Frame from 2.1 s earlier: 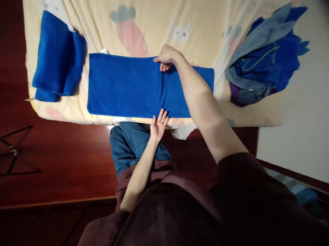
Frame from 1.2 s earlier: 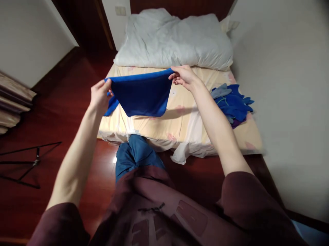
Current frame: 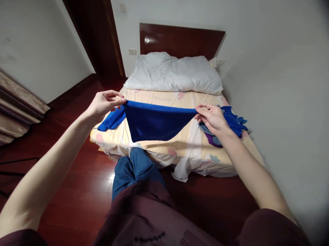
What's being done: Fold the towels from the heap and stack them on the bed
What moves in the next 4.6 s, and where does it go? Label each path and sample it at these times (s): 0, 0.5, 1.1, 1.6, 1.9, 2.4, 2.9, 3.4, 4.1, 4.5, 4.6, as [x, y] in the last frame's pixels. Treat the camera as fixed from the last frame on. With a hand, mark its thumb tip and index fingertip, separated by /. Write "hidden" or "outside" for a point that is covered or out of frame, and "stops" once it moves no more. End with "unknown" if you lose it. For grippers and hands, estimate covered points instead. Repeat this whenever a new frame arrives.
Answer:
plain blue towel: [156, 122] [161, 123] [163, 119] [161, 132] [161, 135] [160, 139] [159, 142] [159, 141] [160, 140] [158, 135] [158, 134]
left hand: [128, 100]/[123, 99] [144, 98]/[140, 99] [145, 127]/[144, 126] [145, 140]/[143, 142] [143, 144]/[141, 145] [146, 142]/[144, 143] [149, 122]/[146, 123] [148, 119]/[148, 119] [150, 120]/[151, 120] [148, 114]/[147, 114] [148, 113]/[147, 113]
right hand: [192, 107]/[197, 108] [185, 101]/[189, 103] [179, 133]/[183, 136] [175, 146]/[178, 148] [176, 150]/[178, 150] [174, 146]/[176, 146] [173, 126]/[174, 128] [174, 122]/[174, 124] [173, 121]/[173, 122] [173, 119]/[173, 118] [173, 118]/[173, 117]

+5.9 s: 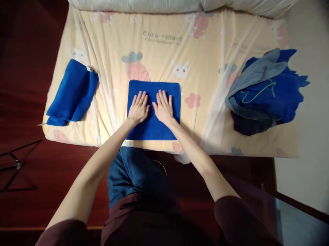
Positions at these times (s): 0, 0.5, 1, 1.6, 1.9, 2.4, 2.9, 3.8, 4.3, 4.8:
left hand: [150, 107]/[148, 95] [148, 120]/[145, 108] [137, 135]/[135, 123] [130, 146]/[126, 134] [128, 147]/[127, 135] [124, 141]/[131, 135] [127, 135]/[129, 133] [125, 133]/[126, 131] [126, 133]/[127, 133] [128, 139]/[127, 131]
right hand: [154, 103]/[157, 93] [159, 113]/[164, 103] [167, 131]/[172, 120] [174, 143]/[178, 131] [176, 147]/[177, 137] [180, 142]/[174, 136] [183, 141]/[176, 132] [183, 135]/[180, 131] [183, 134]/[179, 131] [182, 138]/[182, 129]

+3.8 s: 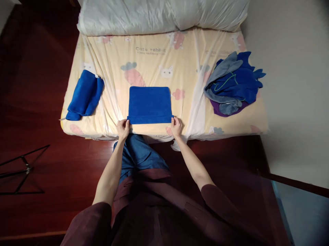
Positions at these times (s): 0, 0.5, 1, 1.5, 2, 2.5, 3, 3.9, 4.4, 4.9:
plain blue towel: [150, 105] [150, 105] [150, 105] [150, 104] [151, 105] [152, 109] [152, 109] [152, 109] [152, 108] [151, 114]
left hand: [128, 120]/[128, 120] [129, 120]/[129, 121] [131, 123]/[129, 118] [134, 124]/[134, 116] [130, 120]/[132, 116] [129, 118]/[129, 119] [130, 118]/[130, 120] [136, 123]/[134, 115] [133, 121]/[134, 116] [129, 118]/[129, 118]
right hand: [173, 118]/[171, 117] [173, 117]/[170, 117] [172, 120]/[172, 115] [169, 123]/[168, 115] [173, 122]/[170, 116] [173, 117]/[174, 116] [174, 116]/[173, 117] [169, 122]/[170, 114] [173, 121]/[170, 115] [173, 119]/[173, 117]

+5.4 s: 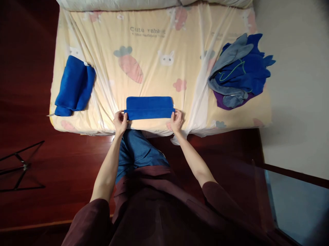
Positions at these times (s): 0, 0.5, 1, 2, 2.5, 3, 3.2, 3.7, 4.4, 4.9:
plain blue towel: [150, 108] [150, 109] [151, 109] [150, 107] [150, 113] [150, 114] [150, 115] [150, 117] [148, 120] [148, 119]
left hand: [126, 113]/[124, 111] [127, 113]/[124, 112] [128, 114]/[127, 114] [129, 115]/[128, 111] [125, 112]/[125, 112] [126, 112]/[124, 112] [126, 112]/[125, 113] [129, 119]/[134, 109] [132, 113]/[132, 119] [131, 109]/[127, 110]
right hand: [174, 113]/[174, 111] [174, 113]/[174, 111] [174, 113]/[172, 111] [172, 116]/[170, 111] [173, 113]/[174, 109] [173, 113]/[173, 111] [173, 113]/[173, 112] [174, 116]/[169, 111] stops

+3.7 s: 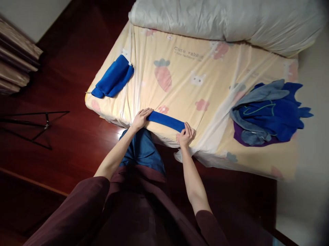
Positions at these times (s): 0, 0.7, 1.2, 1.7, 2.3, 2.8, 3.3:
plain blue towel: [166, 121] [165, 119] [166, 116] [162, 112] [132, 87] [128, 81] [130, 76]
left hand: [146, 117]/[154, 110] [151, 113]/[149, 118] [153, 108]/[149, 108] [145, 109]/[144, 103] [102, 70]/[104, 61] [103, 62]/[105, 54] [88, 76]/[71, 55]
right hand: [187, 129]/[184, 123] [185, 128]/[183, 124] [182, 128]/[183, 124] [167, 128]/[167, 123] [128, 107]/[130, 103] [124, 100]/[127, 97] [127, 104]/[140, 90]

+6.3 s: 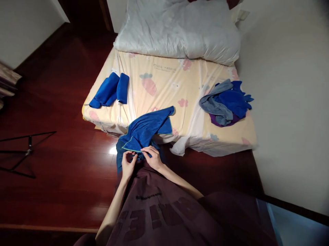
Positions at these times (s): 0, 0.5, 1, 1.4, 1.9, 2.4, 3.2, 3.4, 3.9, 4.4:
blue towel with green trim: [145, 129] [144, 134] [141, 136] [135, 139] [134, 142] [117, 132] [166, 96] [171, 103] [173, 113] [185, 66]
left hand: [137, 155]/[133, 152] [127, 164]/[129, 162] [104, 170]/[112, 163] [81, 180]/[87, 166] [73, 201]/[79, 168] unknown
right hand: [143, 152]/[139, 152] [132, 167]/[130, 167] [137, 159]/[132, 160] [146, 142]/[142, 140] [168, 138]/[165, 138] [185, 119]/[186, 122] [249, 93]/[248, 92] [253, 106]/[252, 105] [249, 90]/[251, 95] [258, 63]/[259, 62]

